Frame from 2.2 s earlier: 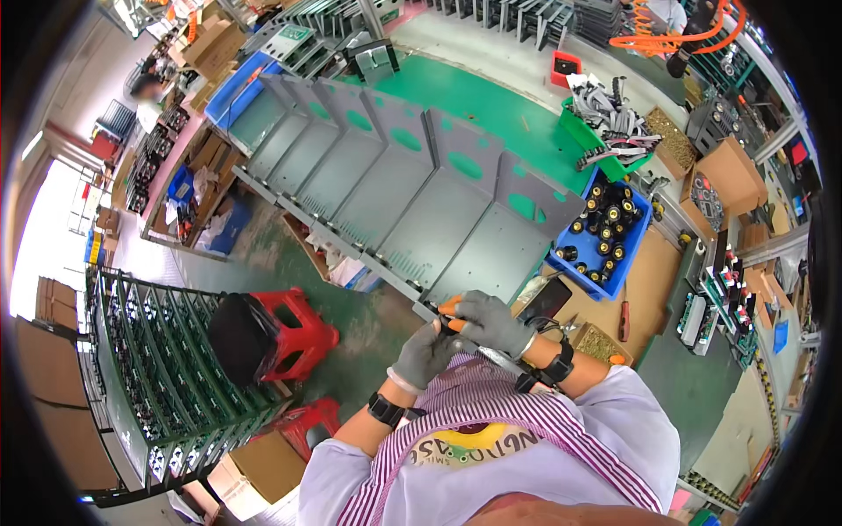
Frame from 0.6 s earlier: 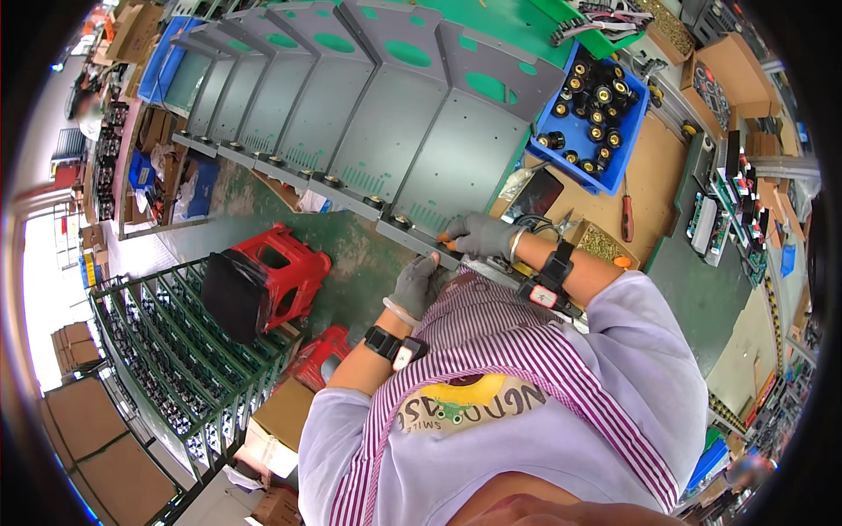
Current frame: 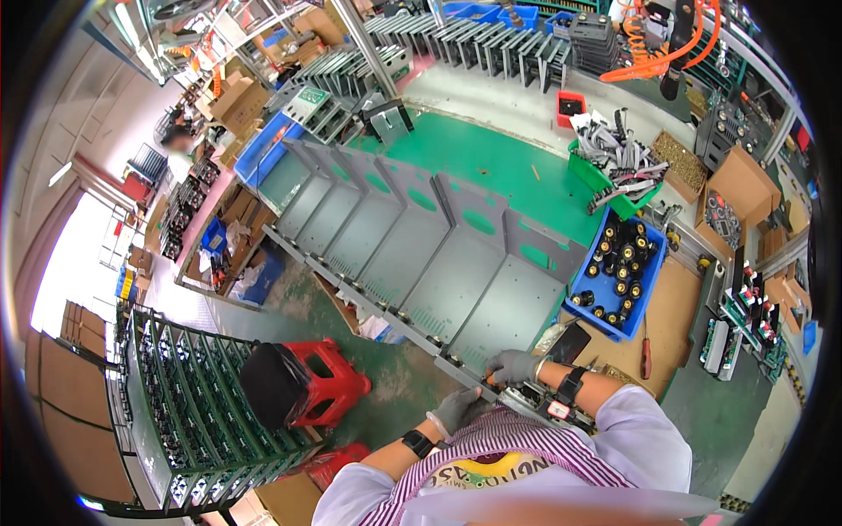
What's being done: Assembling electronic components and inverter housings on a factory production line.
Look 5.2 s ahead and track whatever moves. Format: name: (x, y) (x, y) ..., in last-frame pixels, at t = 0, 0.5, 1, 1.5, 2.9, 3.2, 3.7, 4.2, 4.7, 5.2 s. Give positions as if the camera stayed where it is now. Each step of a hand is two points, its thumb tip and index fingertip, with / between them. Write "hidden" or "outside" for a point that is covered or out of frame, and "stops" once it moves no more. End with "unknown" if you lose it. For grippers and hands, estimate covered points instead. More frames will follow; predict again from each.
black pneumatic angle driver with orange hose: (679, 46) (679, 46) (679, 46) (679, 46) (632, 119) (574, 319) (546, 364) (522, 381) (525, 381) (527, 375)
left hand: (477, 389)/(489, 389) (476, 390)/(487, 390) (476, 389)/(487, 392) (473, 382)/(487, 386) (477, 391)/(477, 391) (481, 353)/(480, 311) (456, 368)/(458, 374) (471, 365)/(471, 365) (467, 363)/(466, 359) (464, 365)/(459, 364)
right hand: (493, 381)/(488, 377) (486, 378)/(490, 377) (485, 364)/(502, 377) (559, 326)/(567, 323) (662, 119)/(658, 85) (615, 324)/(603, 293) (575, 393)/(575, 368) (543, 397)/(545, 405) (545, 412)/(548, 416) (548, 401)/(550, 405)

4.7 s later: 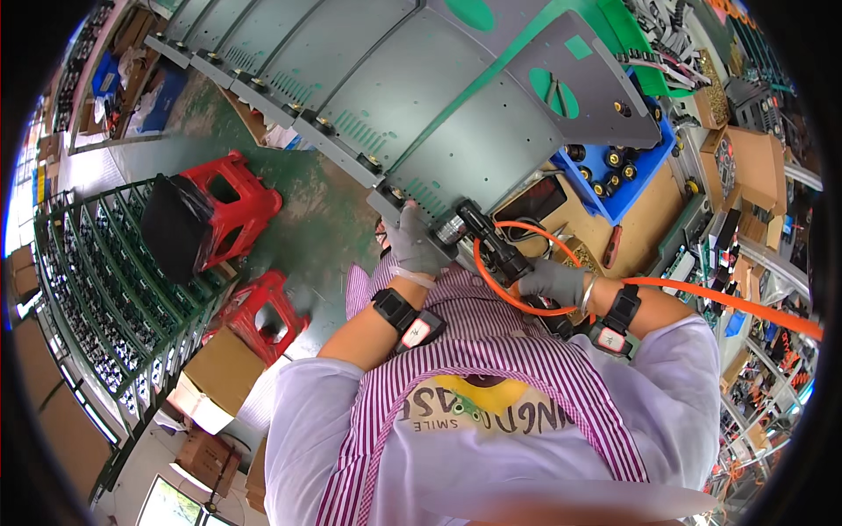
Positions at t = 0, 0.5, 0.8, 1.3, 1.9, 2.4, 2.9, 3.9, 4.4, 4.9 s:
grey L-shaped metal housing: (480, 145) (481, 144) (482, 139) (476, 134) (508, 106) stops
grey L-shaped metal housing: (395, 92) (395, 92) (395, 92) (395, 92) (395, 92) (415, 80) (425, 78) (439, 56) stops
grey L-shaped metal housing: (322, 53) (322, 53) (322, 53) (322, 53) (322, 53) (322, 53) (322, 53) (322, 53) (325, 34) (342, 34)
black pneumatic angle driver with orange hose: (500, 250) (504, 245) (480, 209) (469, 203) (465, 160) (447, 173) (429, 138) (389, 112) (360, 110) (363, 120)
left hand: (414, 201)/(411, 192) (408, 202)/(399, 196) (430, 215)/(400, 199) (433, 218)/(404, 198) (369, 172)/(344, 159) (340, 135)/(327, 136) (335, 137)/(325, 139) (332, 148)/(310, 140) (273, 89)/(267, 93) (272, 96)/(269, 102)
right hand: (514, 292)/(513, 294) (520, 280)/(520, 282) (493, 241)/(492, 244) (477, 238)/(478, 239) (477, 196)/(463, 188) (455, 199)/(457, 211) (436, 167)/(446, 182) (393, 133)/(398, 144) (358, 135)/(363, 144) (366, 141)/(373, 156)

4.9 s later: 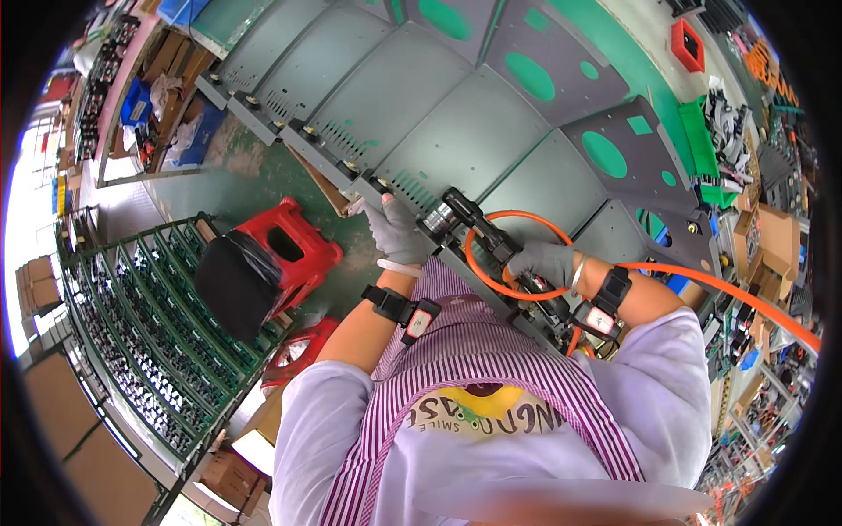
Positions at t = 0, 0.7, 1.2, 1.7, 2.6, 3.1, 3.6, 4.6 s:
grey L-shaped metal housing: (474, 142) (480, 127) (479, 128) (490, 110) stops
grey L-shaped metal housing: (392, 92) (392, 92) (392, 92) (388, 89) (390, 76) (401, 71) (412, 46) (412, 46)
grey L-shaped metal housing: (320, 62) (320, 62) (320, 62) (320, 62) (320, 62) (320, 62) (320, 62) (324, 35)
black pneumatic angle driver with orange hose: (495, 241) (453, 197) (452, 194) (414, 175) (401, 141) (376, 133) (382, 115) (358, 110)
left hand: (389, 195)/(376, 192) (417, 208)/(388, 196) (416, 209)/(387, 196) (314, 144)/(315, 148) (332, 145)/(306, 141) (345, 155)/(323, 146) (315, 162)/(307, 153) (278, 87)/(281, 100)
right hand: (510, 275)/(510, 284) (465, 229)/(469, 239) (466, 226)/(470, 239) (432, 201)/(438, 213) (407, 166)/(410, 180) (386, 160)/(394, 173) (391, 139)/(398, 154) (364, 132)/(371, 148)

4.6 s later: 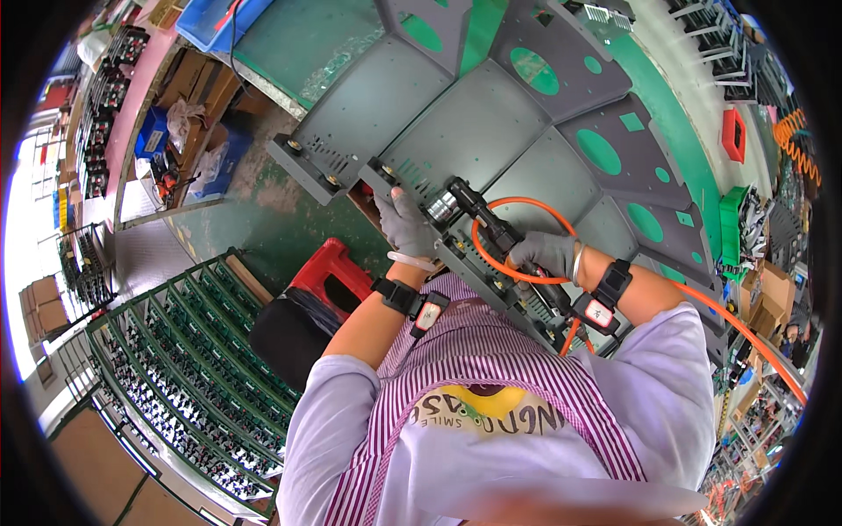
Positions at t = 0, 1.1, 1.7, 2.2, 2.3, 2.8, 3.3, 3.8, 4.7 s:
grey L-shaped metal housing: (467, 138) (475, 128) stops
grey L-shaped metal housing: (368, 109) (368, 109) (375, 95) (398, 75) (398, 74) (399, 72) (404, 63) (409, 62) (405, 78)
black pneumatic angle driver with orange hose: (500, 234) (456, 190) (452, 154) (434, 155) (435, 155) (427, 137) (381, 116) (379, 116) hidden
left hand: (399, 185)/(385, 186) (422, 202)/(400, 188) (314, 152)/(311, 150) (346, 124)/(320, 125) (346, 126)/(323, 125) (344, 132)/(323, 128) (355, 132)/(324, 133) (352, 126)/(324, 127) (409, 261)/(405, 253)
right hand: (513, 264)/(513, 275) (468, 217)/(472, 225) (464, 179)/(462, 190) (449, 187)/(453, 198) (447, 189)/(452, 199) (440, 164)/(443, 177) (396, 139)/(403, 152) (393, 137)/(400, 148) unknown

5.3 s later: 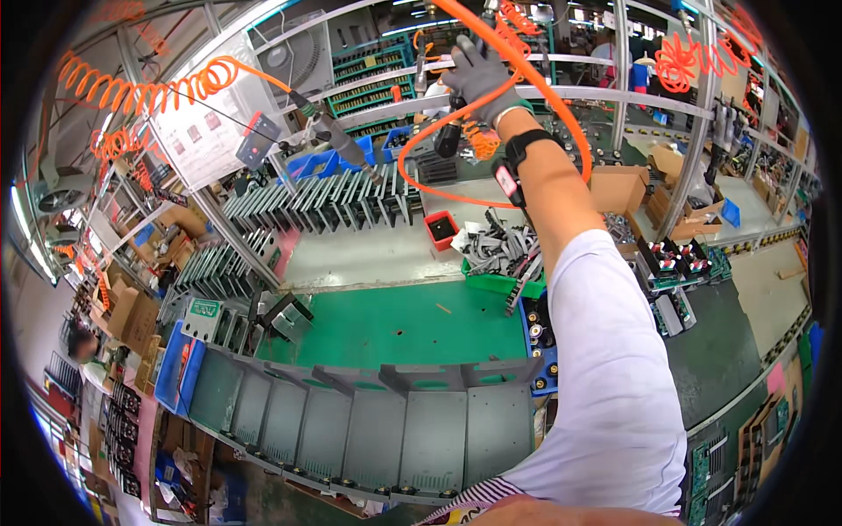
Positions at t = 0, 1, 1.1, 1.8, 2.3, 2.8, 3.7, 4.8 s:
grey L-shaped metal housing: (500, 431) (500, 431) (500, 431) (460, 478) (405, 462) (426, 484) (728, 366) hidden
black pneumatic angle driver with orange hose: (458, 112) (460, 137) stops
left hand: (396, 482)/(395, 483) (417, 493)/(416, 490) (420, 504)/(419, 500) outside/(444, 517) (396, 520)/(431, 509) (399, 520)/(426, 502) (695, 378)/(694, 375) (541, 441)/(542, 441)
right hand: (451, 85)/(441, 73) (483, 303)/(491, 287) (513, 360)/(518, 338) (498, 386)/(491, 370) (431, 362)/(429, 353) (469, 385)/(465, 370) (770, 340)/(769, 324) (659, 400)/(662, 379)

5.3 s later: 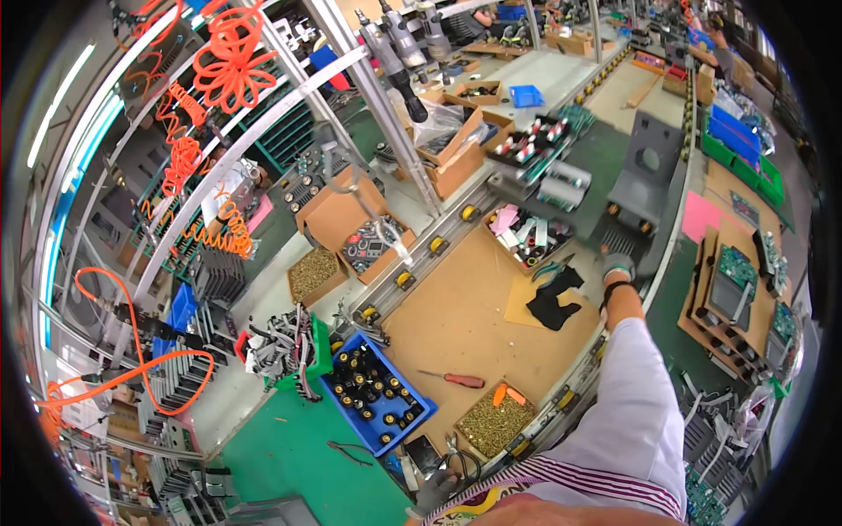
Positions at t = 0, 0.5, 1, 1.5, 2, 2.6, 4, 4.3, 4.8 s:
dark green pallet board: (592, 184) (649, 79) stops
dark green pallet board: hidden hidden hidden hidden hidden hidden (723, 336) (601, 302) (516, 304)
left hand: (452, 476)/(453, 472) (456, 481)/(460, 477) (499, 518)/(506, 513) outside unknown
right hand: (598, 266)/(600, 255) (588, 258)/(578, 250) (754, 466)/(762, 438) unknown

